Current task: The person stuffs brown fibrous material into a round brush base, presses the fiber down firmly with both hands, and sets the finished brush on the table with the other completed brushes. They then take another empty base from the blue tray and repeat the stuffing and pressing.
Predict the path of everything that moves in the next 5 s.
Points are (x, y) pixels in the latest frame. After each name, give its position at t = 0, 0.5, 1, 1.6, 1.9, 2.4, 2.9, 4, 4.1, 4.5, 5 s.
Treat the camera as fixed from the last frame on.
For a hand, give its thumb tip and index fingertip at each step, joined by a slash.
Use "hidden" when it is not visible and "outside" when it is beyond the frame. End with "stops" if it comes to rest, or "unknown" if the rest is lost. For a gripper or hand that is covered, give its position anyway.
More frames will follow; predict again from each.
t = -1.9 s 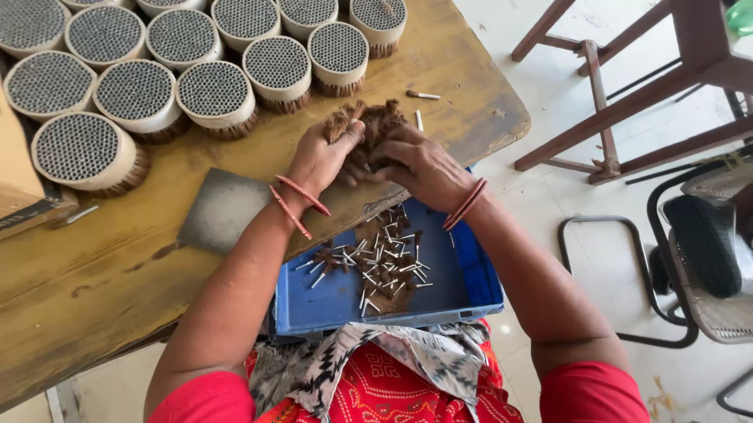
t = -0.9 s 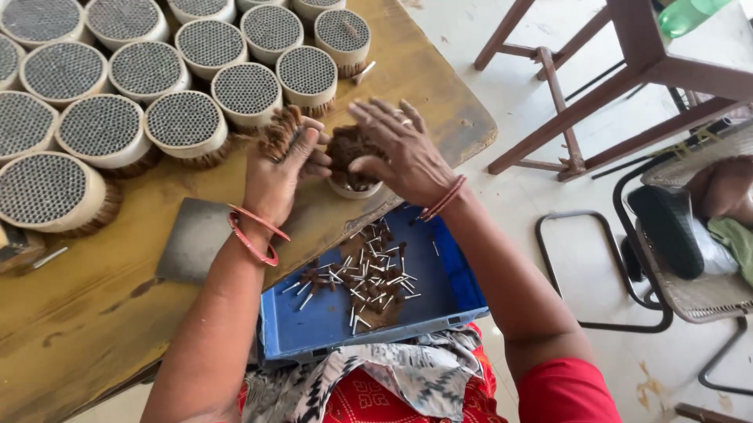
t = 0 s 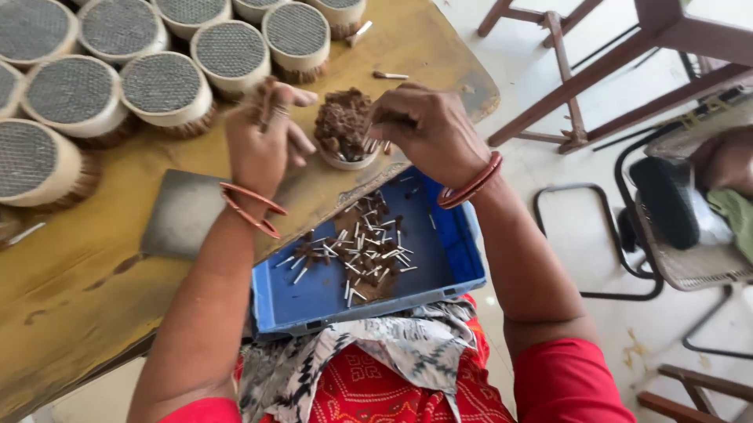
round white holder filled with brown bristles: (346, 129) (345, 128) (332, 134) (341, 115) (340, 119) (342, 121) (338, 122) (338, 123) (326, 122) stops
bunch of metal-tipped bristle tufts: (266, 103) (296, 110) (310, 118) (362, 123) hidden hidden hidden hidden hidden hidden hidden
left hand: (286, 89)/(303, 103) (311, 101)/(318, 126) (329, 118)/(314, 82) (336, 119)/(295, 54) (353, 172)/(316, 66) (361, 176)/(326, 69) (358, 167)/(321, 72) (359, 149)/(316, 63) (345, 124)/(307, 72) (348, 269)/(347, 263) (286, 201)/(288, 200)
right hand: (373, 131)/(373, 117) (346, 169)/(343, 150) (302, 141)/(290, 92) (363, 135)/(358, 133) (359, 153)/(345, 151) (462, 220)/(464, 205) (456, 187)/(468, 149) (381, 145)/(373, 115) (393, 179)/(379, 148) (413, 273)/(391, 278) (389, 212)/(400, 198)

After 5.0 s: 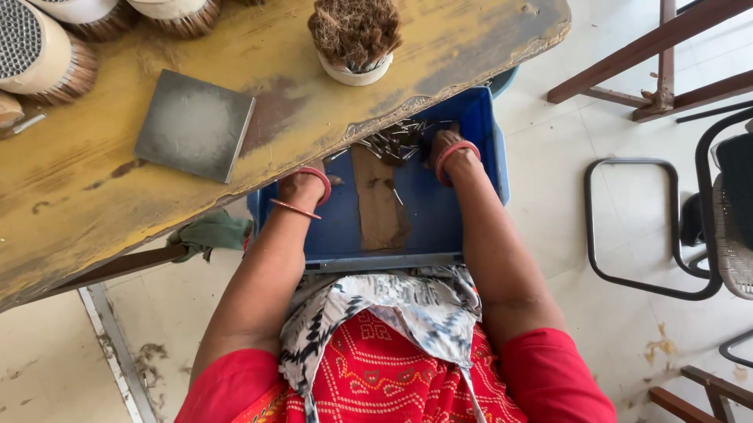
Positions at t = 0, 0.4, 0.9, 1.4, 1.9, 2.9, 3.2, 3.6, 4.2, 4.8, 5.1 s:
bunch of metal-tipped bristle tufts: hidden hidden hidden hidden hidden (393, 182) (384, 184) (378, 196) (377, 183) stops
left hand: (316, 142)/(318, 140) (383, 182)/(360, 136) (358, 146)/(353, 136) (358, 138)/(359, 133) (362, 142)/(363, 135) (393, 174)/(399, 182) (387, 168)/(390, 158) (389, 193)/(391, 186) (382, 181)/(379, 153) (383, 158)/(386, 148) (390, 191)/(393, 170)
right hand: (425, 167)/(440, 152) (384, 164)/(371, 135) (391, 175)/(384, 141) (375, 168)/(371, 147) (383, 154)/(390, 137) (421, 164)/(411, 155) (397, 171)/(399, 150) (394, 190)/(380, 174) (386, 179)/(389, 148) (389, 186)/(390, 169) (381, 202)/(381, 157)

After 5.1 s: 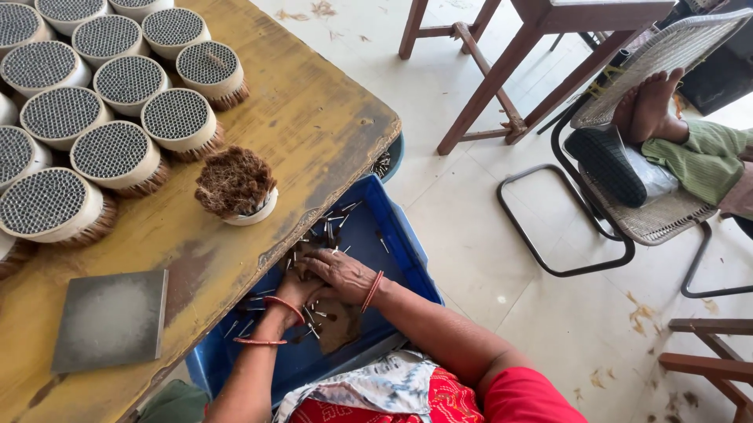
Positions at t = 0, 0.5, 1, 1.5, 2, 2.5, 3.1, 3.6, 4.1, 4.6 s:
bunch of metal-tipped bristle tufts: (307, 277) (310, 283) (313, 285) (306, 290) (304, 269) (304, 269) (312, 279) (301, 268) stops
left hand: (327, 279)/(323, 260) (321, 278)/(318, 263) (322, 272)/(319, 254) (310, 268)/(310, 251) (295, 251)/(315, 251) (301, 252)/(305, 246) (321, 272)/(324, 256) (308, 251)/(313, 242) (323, 265)/(317, 246) (306, 252)/(307, 239)
right hand: (314, 297)/(298, 259) (318, 282)/(307, 266) (318, 281)/(306, 273) (304, 314)/(289, 253) (308, 305)/(295, 297) (316, 280)/(312, 269) (313, 283)/(300, 269) (311, 281)/(302, 266) (309, 270)/(302, 247) (310, 275)/(306, 266)

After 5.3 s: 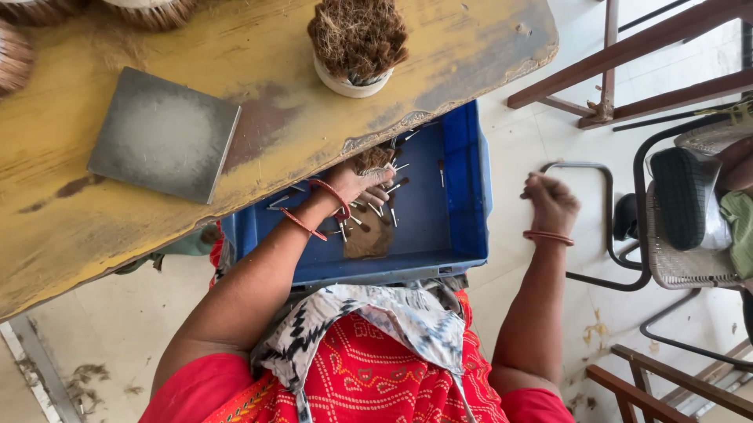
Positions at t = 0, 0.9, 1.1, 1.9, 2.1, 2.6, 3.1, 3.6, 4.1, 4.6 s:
bunch of metal-tipped bristle tufts: (374, 163) (405, 154) (417, 156) (389, 164) (404, 166) (392, 171) (394, 169) (389, 174) (394, 175) (394, 198)
left hand: (390, 172)/(387, 163) (393, 201)/(396, 198) (379, 167)/(386, 177) (92, 360)/(106, 357) (213, 298)/(234, 282) (399, 192)/(381, 191) (285, 254)/(290, 240) (398, 200)/(377, 193) (222, 291)/(193, 236) (413, 227)/(423, 167)
right hand: (531, 178)/(533, 175) (415, 119)/(413, 139) (424, 120)/(417, 137) (389, 126)/(386, 142) (405, 128)/(400, 146) (399, 134)/(396, 156) (398, 132)/(392, 151) (400, 132)/(395, 155) (402, 137)/(405, 163) (391, 191)/(399, 184)

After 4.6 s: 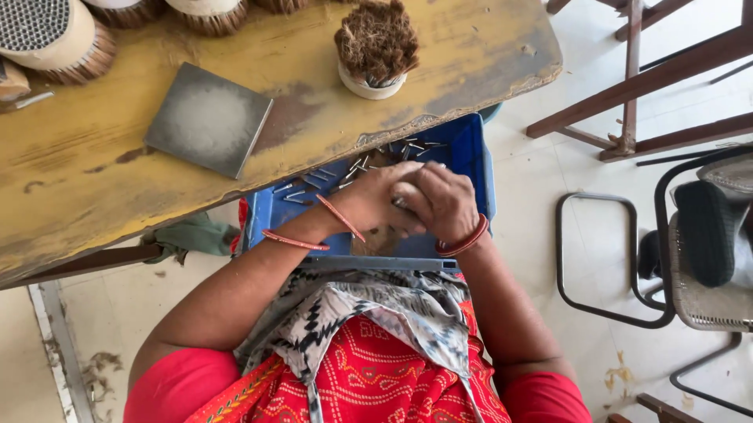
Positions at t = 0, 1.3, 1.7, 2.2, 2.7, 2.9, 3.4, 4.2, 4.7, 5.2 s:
round white holder filled with brown bristles: (376, 51) (388, 37) (392, 40) (381, 26) (404, 37) (381, 32) (401, 46) (388, 52) (399, 46) (384, 36)
bunch of metal-tipped bristle tufts: (404, 202) (336, 15) (342, 22) outside (347, 31) (385, 44) hidden hidden hidden hidden
square grey metal plate: (208, 120) (208, 120) (208, 120) (208, 120) (208, 120) (208, 120) (204, 105) (199, 91) stops
left hand: (420, 231)/(434, 178) (359, 11)/(361, 34) (361, 17)/(359, 40) outside (374, 51)/outside (396, 106)/outside (401, 103)/outside (408, 104)/outside (402, 108)/outside (399, 184)/(388, 188)
right hand: (401, 193)/(409, 188) (387, 83)/(384, 73) (412, 54)/(409, 43) (356, 61)/outside (337, 58)/(328, 35) (401, 52)/(395, 38) (410, 81)/(399, 74) (360, 102)/outside (432, 41)/outside (412, 188)/(402, 187)

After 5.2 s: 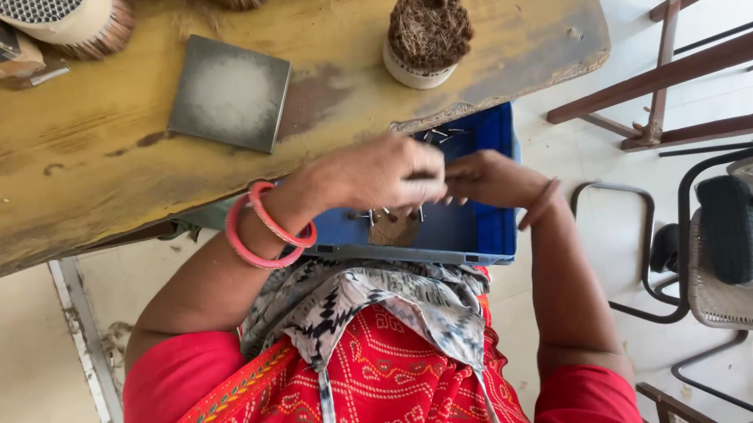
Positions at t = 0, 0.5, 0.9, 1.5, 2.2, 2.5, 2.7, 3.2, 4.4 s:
small bunch of metal-tipped bristle tufts: hidden (407, 137) (399, 151) (390, 170) (397, 170) (396, 165) (399, 164) (406, 163) (407, 167)
left hand: (440, 194)/(427, 196) (362, 152)/(366, 139) (353, 139)/(349, 129) (376, 142)/(369, 123) (386, 140)/(384, 124) (379, 151)/(380, 140) (372, 149)/(376, 134) (405, 144)/(409, 143) (414, 172)/(420, 166)
right hand: (446, 193)/(435, 191) (427, 164)/(415, 136) (414, 150)/(412, 136) (395, 182)/(394, 139) (396, 172)/(402, 146) (396, 172)/(394, 154) (407, 172)/(408, 160) (412, 176)/(414, 151) (418, 185)/(406, 169)

